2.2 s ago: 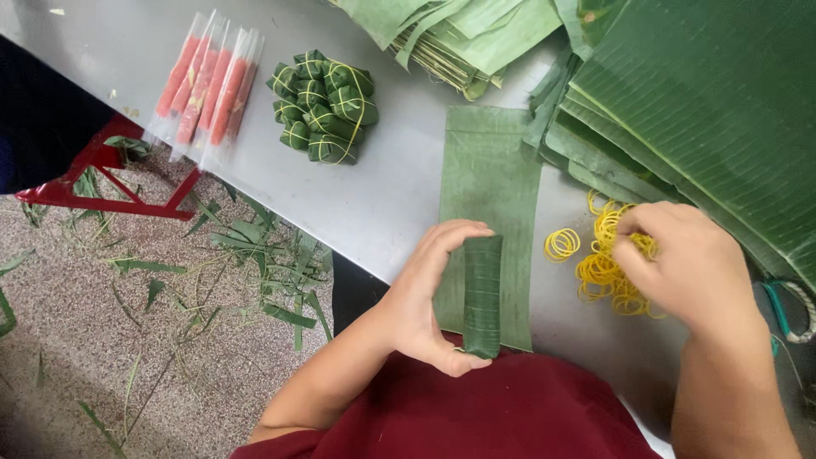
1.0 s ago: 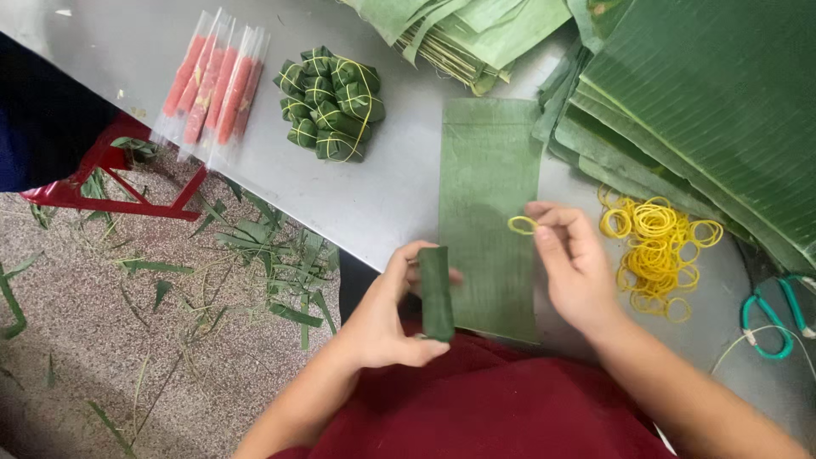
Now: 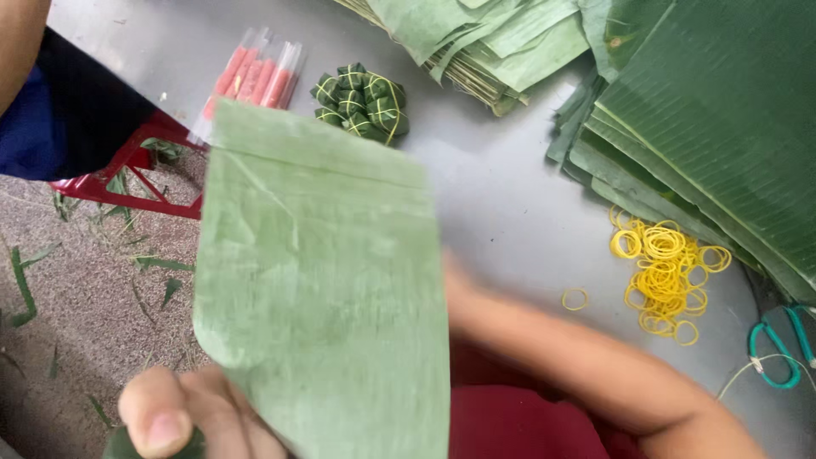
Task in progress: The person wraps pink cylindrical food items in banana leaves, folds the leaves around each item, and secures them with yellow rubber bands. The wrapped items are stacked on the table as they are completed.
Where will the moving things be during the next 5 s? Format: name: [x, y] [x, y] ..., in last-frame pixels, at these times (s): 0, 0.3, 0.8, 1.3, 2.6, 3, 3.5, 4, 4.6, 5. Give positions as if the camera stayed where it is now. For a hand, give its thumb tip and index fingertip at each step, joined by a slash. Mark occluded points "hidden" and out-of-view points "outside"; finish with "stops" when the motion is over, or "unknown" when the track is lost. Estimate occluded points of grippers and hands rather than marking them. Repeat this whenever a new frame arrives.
banana leaf wrapped roll: [150, 446] [305, 392] [453, 250] [434, 250] [457, 258] [464, 259] [486, 304] [472, 290] [476, 251] [490, 258]
flat rectangular banana leaf sheet: [325, 287] [417, 315] [502, 249] [489, 230] stops
yellow rubber band: [575, 300] [575, 300] [604, 236] [464, 254] [428, 262] [466, 262] [479, 305] [456, 287] [447, 235] [473, 235]
left hand: [118, 456]/[188, 427] outside/[339, 324] [464, 300]/[474, 208] [428, 315]/[461, 209] [490, 286]/[410, 211] [494, 298]/[432, 202] [471, 357]/[490, 242] [478, 354]/[470, 232] [499, 272]/[476, 191] [499, 267]/[494, 197]
right hand: [448, 194]/[451, 185] [474, 203]/[471, 189] [616, 245]/[619, 239] [494, 256]/[496, 250] [548, 242]/[510, 219] [502, 297]/[474, 271] [515, 264]/[489, 259] [501, 246]/[470, 241] [494, 247]/[493, 224] [510, 249]/[517, 241]

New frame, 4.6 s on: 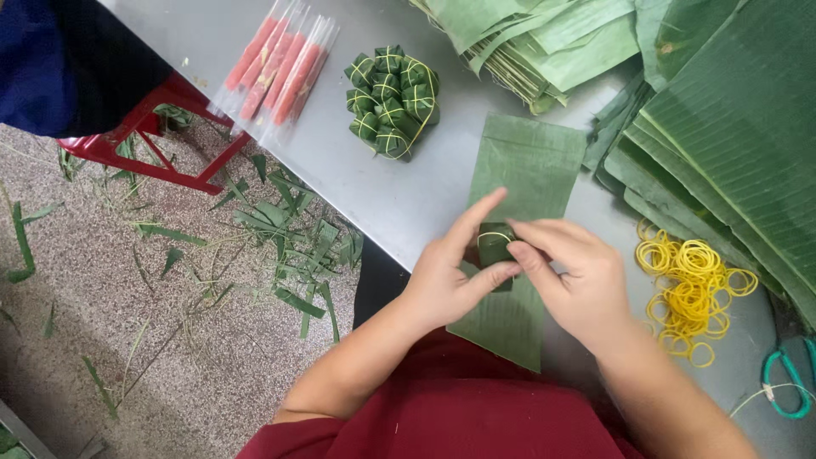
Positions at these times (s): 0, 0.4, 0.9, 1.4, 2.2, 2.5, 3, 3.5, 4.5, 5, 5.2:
banana leaf wrapped roll: [496, 252] [510, 262] [451, 214] [492, 257] [513, 275] [529, 297] [517, 284] [533, 319] [554, 311] [540, 361] [538, 332]
yellow rubber band: [496, 237] [518, 240] [570, 268] hidden hidden hidden hidden hidden hidden hidden hidden
left hand: [518, 277]/[504, 191] [517, 272]/[523, 199] [460, 208]/[481, 203] [472, 215]/[520, 240] [496, 273]/[493, 205] [511, 324]/[517, 229] [518, 334]/[504, 226] [511, 318]/[540, 254] [524, 329]/[560, 302] [531, 383]/[549, 300] [539, 363]/[534, 274]
right hand: [515, 250]/[517, 227] [531, 254]/[539, 247] [600, 268]/[600, 260] [515, 295]/[528, 238] [510, 329]/[551, 258] [533, 354]/[561, 257] [534, 323]/[519, 253] [526, 318]/[516, 301] [568, 319]/[543, 298] [559, 320]/[542, 304] [544, 291]/[536, 274]

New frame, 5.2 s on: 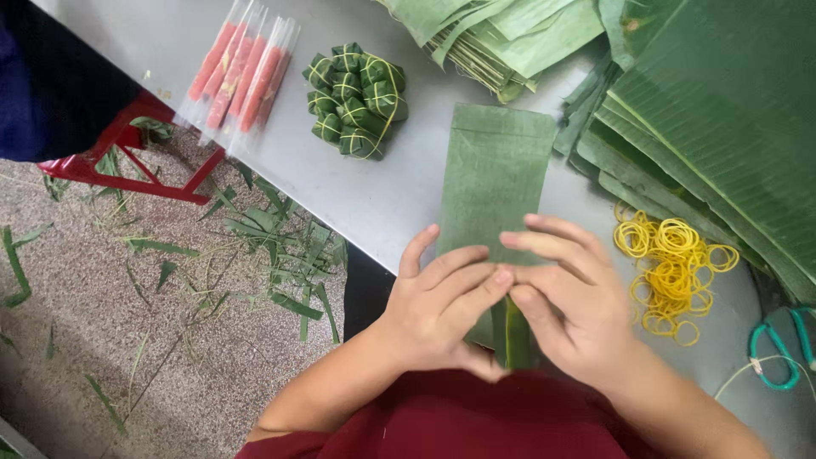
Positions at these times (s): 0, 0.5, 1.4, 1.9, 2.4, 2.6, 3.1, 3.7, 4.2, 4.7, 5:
banana leaf wrapped roll: [513, 329] [493, 292] [455, 285] [468, 260] [421, 246] [442, 282] [485, 266] [469, 246] [375, 123] [362, 117] hidden
yellow rubber band: hidden hidden [495, 278] [467, 271] [449, 264] [471, 271] [490, 281] [469, 243] hidden hidden hidden
bundle of leaf wrapped rolls: [356, 101] [356, 101] [356, 101] [356, 101] [356, 101] [356, 101] [356, 101] [356, 101] [356, 101] [339, 113] [377, 178]
left hand: [519, 359]/[504, 271] [503, 339]/[476, 237] [447, 353]/[477, 237] [471, 317]/[456, 202] [453, 273]/[372, 194] [491, 301]/[406, 240] [494, 316]/[475, 206] [474, 293]/[452, 179] [431, 206]/[384, 152] [395, 164]/[291, 125] [399, 223]/[337, 151]
right hand: [516, 288]/[506, 270] [635, 220]/[659, 228] [510, 277]/[506, 276] [491, 321]/[503, 319] [579, 258]/[504, 281] [496, 254]/[469, 211] [502, 271]/[486, 235] [494, 234]/[477, 188] [377, 148]/[361, 111] [394, 142]/[384, 95] [416, 222]/[413, 132]

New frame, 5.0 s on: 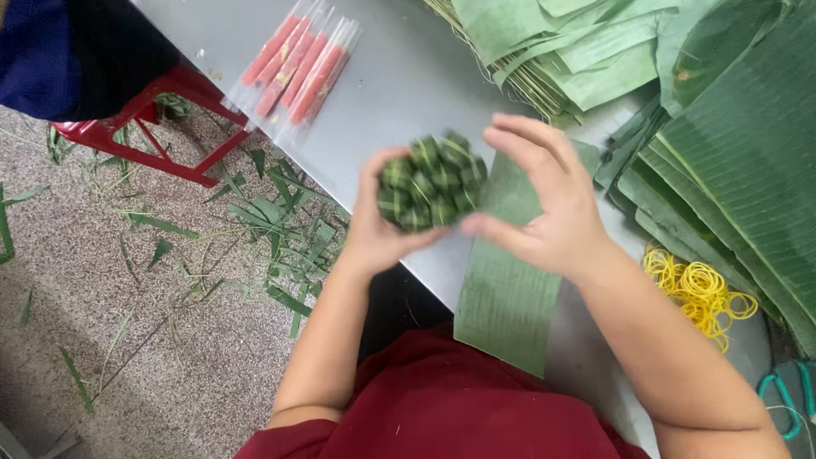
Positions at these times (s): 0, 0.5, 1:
bundle of leaf wrapped rolls: [431, 182] [472, 214] [515, 279]
left hand: [446, 229]/[399, 151] [478, 273]/[442, 173] [491, 318]/[488, 230]
right hand: [473, 231]/[490, 143] [485, 263]/[497, 172] [525, 344]/[565, 230]

